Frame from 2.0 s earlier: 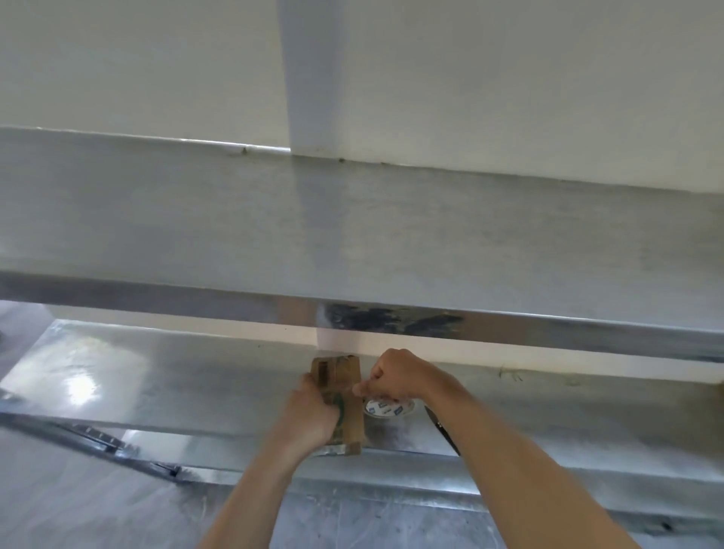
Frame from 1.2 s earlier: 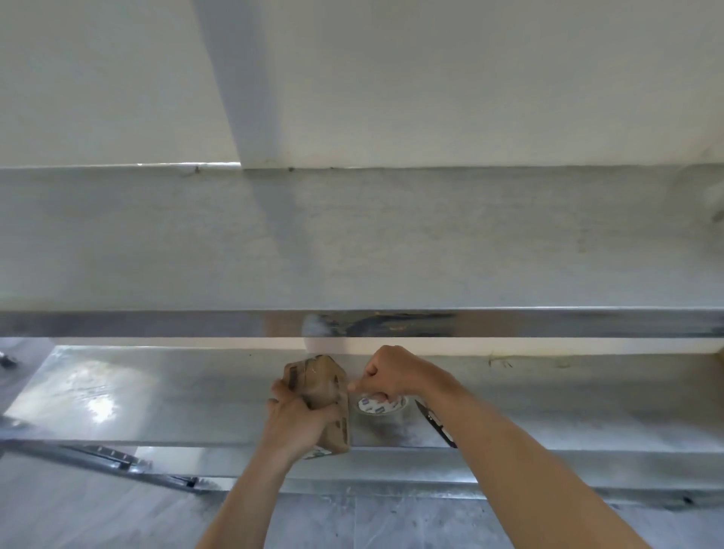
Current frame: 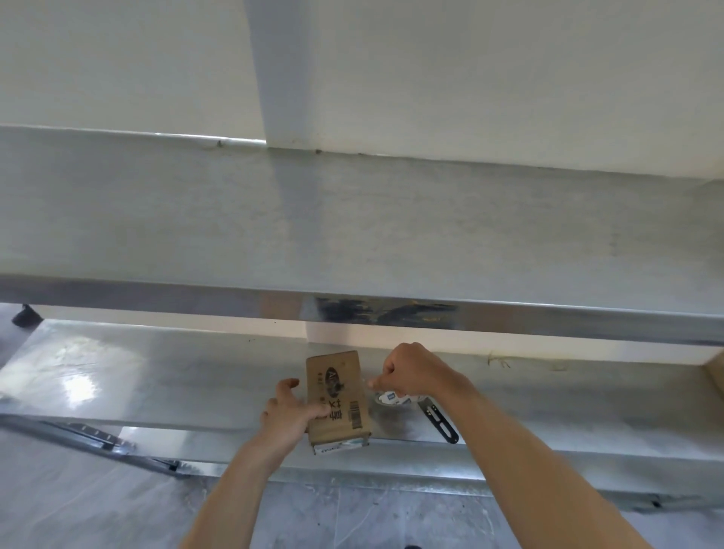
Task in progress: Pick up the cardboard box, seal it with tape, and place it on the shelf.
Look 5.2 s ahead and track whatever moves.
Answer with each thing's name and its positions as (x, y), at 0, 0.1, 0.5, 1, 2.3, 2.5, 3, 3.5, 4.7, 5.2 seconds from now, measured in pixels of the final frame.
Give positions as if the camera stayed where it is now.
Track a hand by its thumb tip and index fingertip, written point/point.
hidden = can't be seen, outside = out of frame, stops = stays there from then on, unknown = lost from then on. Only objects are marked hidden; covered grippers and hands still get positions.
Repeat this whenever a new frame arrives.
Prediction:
roll of clear tape: (393, 393) (392, 392) (400, 390) (407, 378) (409, 368) (408, 368) (409, 366) (410, 367) (412, 366) (426, 380)
black thread snips: (438, 420) (438, 420) (438, 420) (438, 420) (439, 416) (433, 413) (411, 430) (387, 408) (441, 418) (472, 420)
left hand: (335, 406)/(301, 384) (326, 410)/(298, 369) (381, 380)/(390, 366) (387, 368)/(391, 374) (401, 358)/(392, 378) (400, 360)/(392, 379) (395, 358)/(392, 378) (399, 358)/(394, 377) (398, 354)/(401, 372) (427, 368)/(421, 381)
right hand: (369, 382)/(399, 387) (366, 383)/(396, 389) (379, 372)/(399, 382) (387, 375)/(396, 361) (430, 423)/(447, 419) (433, 416)/(441, 419) (404, 429)/(408, 446) (386, 406)/(381, 425) (447, 418)/(446, 425) (415, 375)/(408, 355)

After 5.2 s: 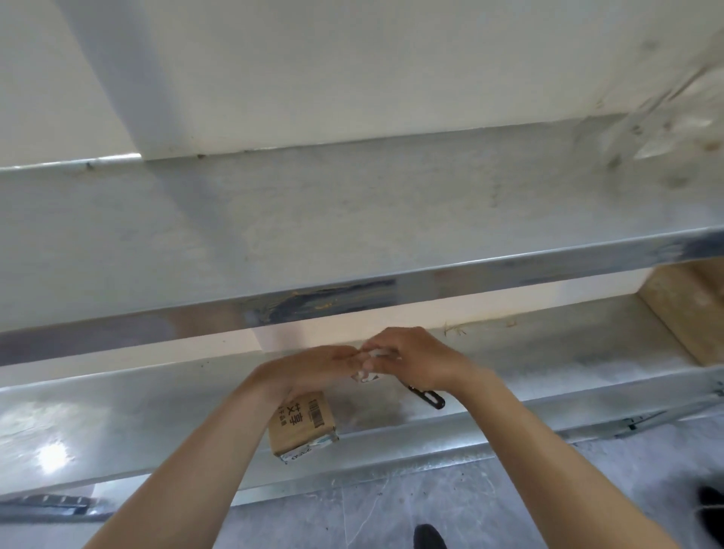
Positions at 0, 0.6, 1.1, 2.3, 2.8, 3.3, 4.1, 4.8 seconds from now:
small printed cardboard box: (300, 417) (300, 417) (300, 417) (300, 417) (300, 417) (300, 417) (278, 402) (242, 425)
roll of clear tape: (374, 364) (402, 360) (387, 365) (382, 354) (385, 355) (371, 353) stops
left hand: (373, 353)/(373, 367) (368, 358)/(355, 348) (355, 369)/(348, 362) (347, 352)/(352, 363) (336, 362)/(327, 381) (240, 400)/(243, 399) (265, 391)/(258, 387) (243, 445)/(200, 397)
right hand: (361, 362)/(354, 344) (404, 356)/(402, 349) (385, 367)/(385, 361) (381, 354)/(382, 347) (379, 363)/(386, 360) (364, 366)/(365, 371) (310, 388)/(310, 380) (279, 403)/(283, 404)

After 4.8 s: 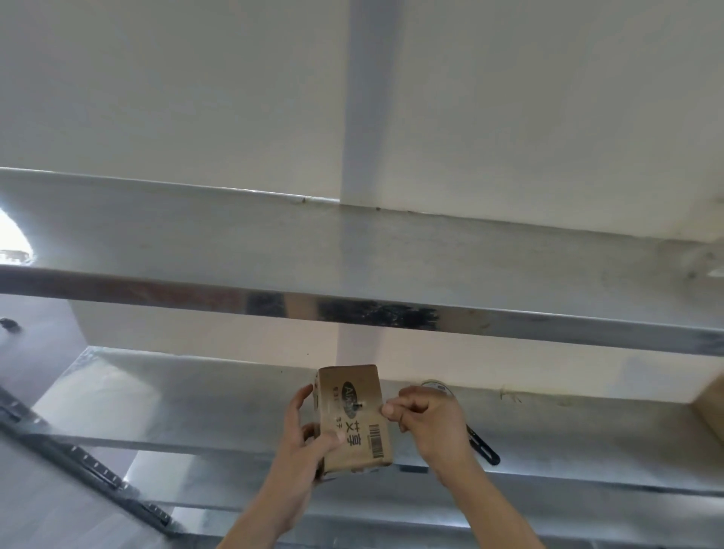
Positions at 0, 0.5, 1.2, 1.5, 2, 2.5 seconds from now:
small printed cardboard box: (352, 420) (404, 450) outside outside outside outside
left hand: (343, 439)/(318, 388) (390, 469)/(375, 409) outside outside outside outside
right hand: (382, 409)/(385, 411) (444, 449)/(438, 465) outside outside outside outside

